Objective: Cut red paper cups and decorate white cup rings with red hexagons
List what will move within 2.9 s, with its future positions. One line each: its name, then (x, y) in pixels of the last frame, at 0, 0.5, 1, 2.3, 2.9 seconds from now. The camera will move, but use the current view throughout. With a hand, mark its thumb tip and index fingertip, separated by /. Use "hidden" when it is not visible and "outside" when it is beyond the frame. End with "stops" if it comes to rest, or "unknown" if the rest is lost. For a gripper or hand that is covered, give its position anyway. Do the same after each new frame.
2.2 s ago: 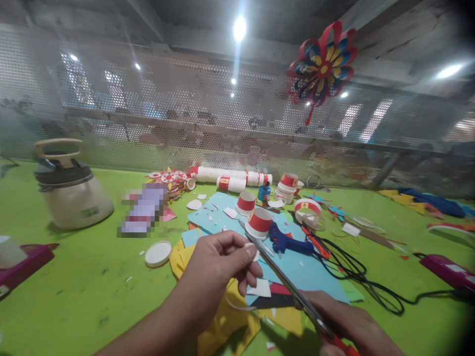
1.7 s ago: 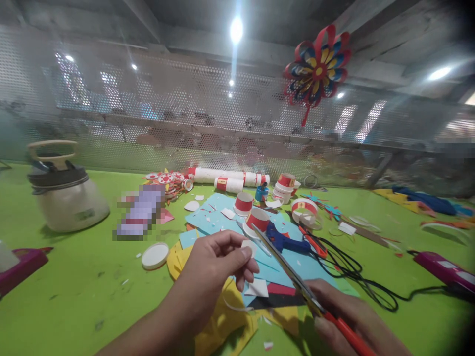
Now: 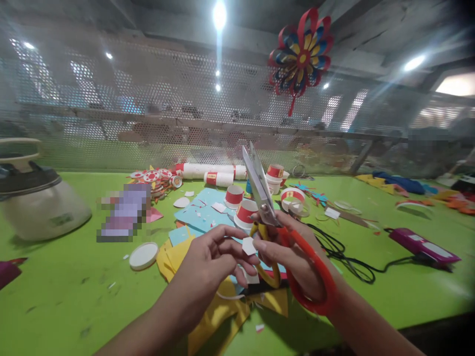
small red paper hexagon with white back: (249, 246) (249, 246) (249, 247) (247, 255) (241, 241)
left hand: (244, 265)/(249, 242) (254, 264)/(252, 258) (247, 240)/(249, 257) (253, 256)/(251, 266) (243, 238)/(240, 253)
right hand: (257, 241)/(254, 222) (259, 244)/(257, 226) (257, 245)/(255, 223) (254, 246)/(251, 226) (265, 240)/(258, 241)

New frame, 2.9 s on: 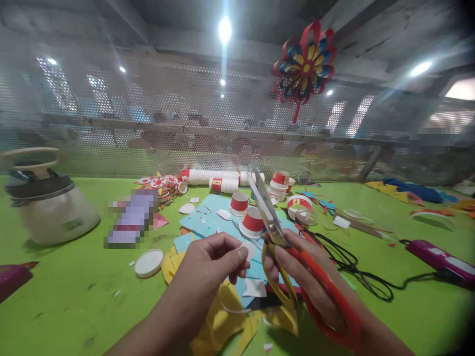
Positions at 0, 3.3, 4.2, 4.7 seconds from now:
scissors with red and yellow handles: (278, 237) (302, 288) (290, 227) (282, 228)
small red paper hexagon with white back: (248, 251) (246, 243) (254, 252) (257, 256)
left hand: (250, 249)/(247, 264) (245, 241)/(252, 255) (258, 259)/(255, 263) (247, 262)/(256, 263)
right hand: (274, 251)/(266, 252) (324, 313)/(285, 306) (273, 251)/(271, 236) (264, 252)/(263, 232)

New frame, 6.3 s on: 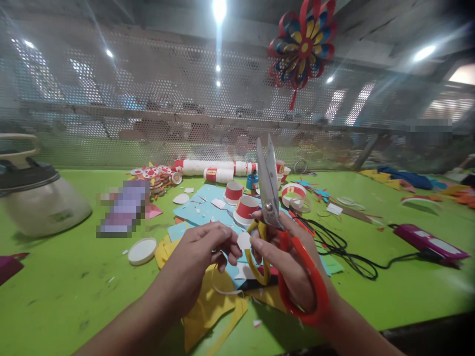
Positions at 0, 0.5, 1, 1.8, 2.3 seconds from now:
left hand: (235, 231)/(240, 248) (235, 232)/(241, 250) (243, 241)/(244, 252) (247, 238)/(248, 253) (241, 230)/(249, 243)

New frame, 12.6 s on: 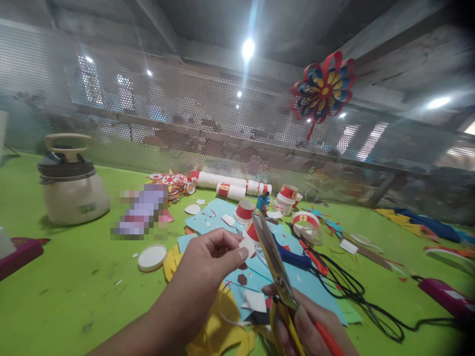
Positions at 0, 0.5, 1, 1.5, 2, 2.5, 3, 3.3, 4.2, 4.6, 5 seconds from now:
scissors with red and yellow handles: hidden (277, 283) (277, 289) (284, 317) stops
small red paper hexagon with white back: (247, 248) (248, 252) (249, 259) (259, 267) (263, 266) (263, 273) (262, 270) (263, 273) (263, 263) (263, 262) (269, 257)
left hand: (257, 249)/(241, 264) (258, 255)/(243, 266) (260, 262)/(243, 266) (259, 272)/(259, 279) (264, 264)/(260, 263) (260, 271)/(259, 279) (261, 268)/(255, 277) (263, 271)/(258, 283) (232, 234)/(230, 234) (219, 324)/(220, 322) (217, 340)/(219, 342)

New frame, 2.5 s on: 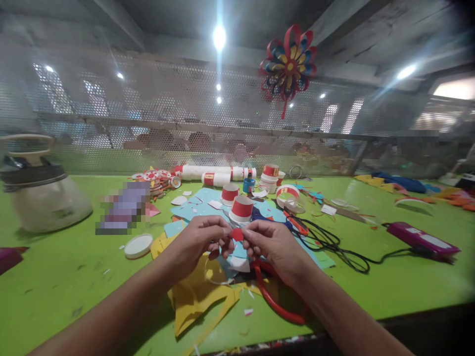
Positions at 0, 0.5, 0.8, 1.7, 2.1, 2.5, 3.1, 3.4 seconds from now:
small red paper hexagon with white back: (237, 234) (236, 231) (237, 234) (241, 229) (241, 228) stops
left hand: (234, 233)/(234, 239) (235, 229)/(231, 239) (237, 232)/(234, 243) (205, 205)/(204, 206) (203, 285)/(206, 285) (201, 297)/(206, 301) (188, 284)/(196, 289) (176, 272)/(183, 258)
right hand: (241, 230)/(242, 239) (246, 222)/(244, 241) (241, 228)/(241, 242) (242, 227)/(248, 235) (242, 228)/(246, 236) (247, 222)/(250, 230) stops

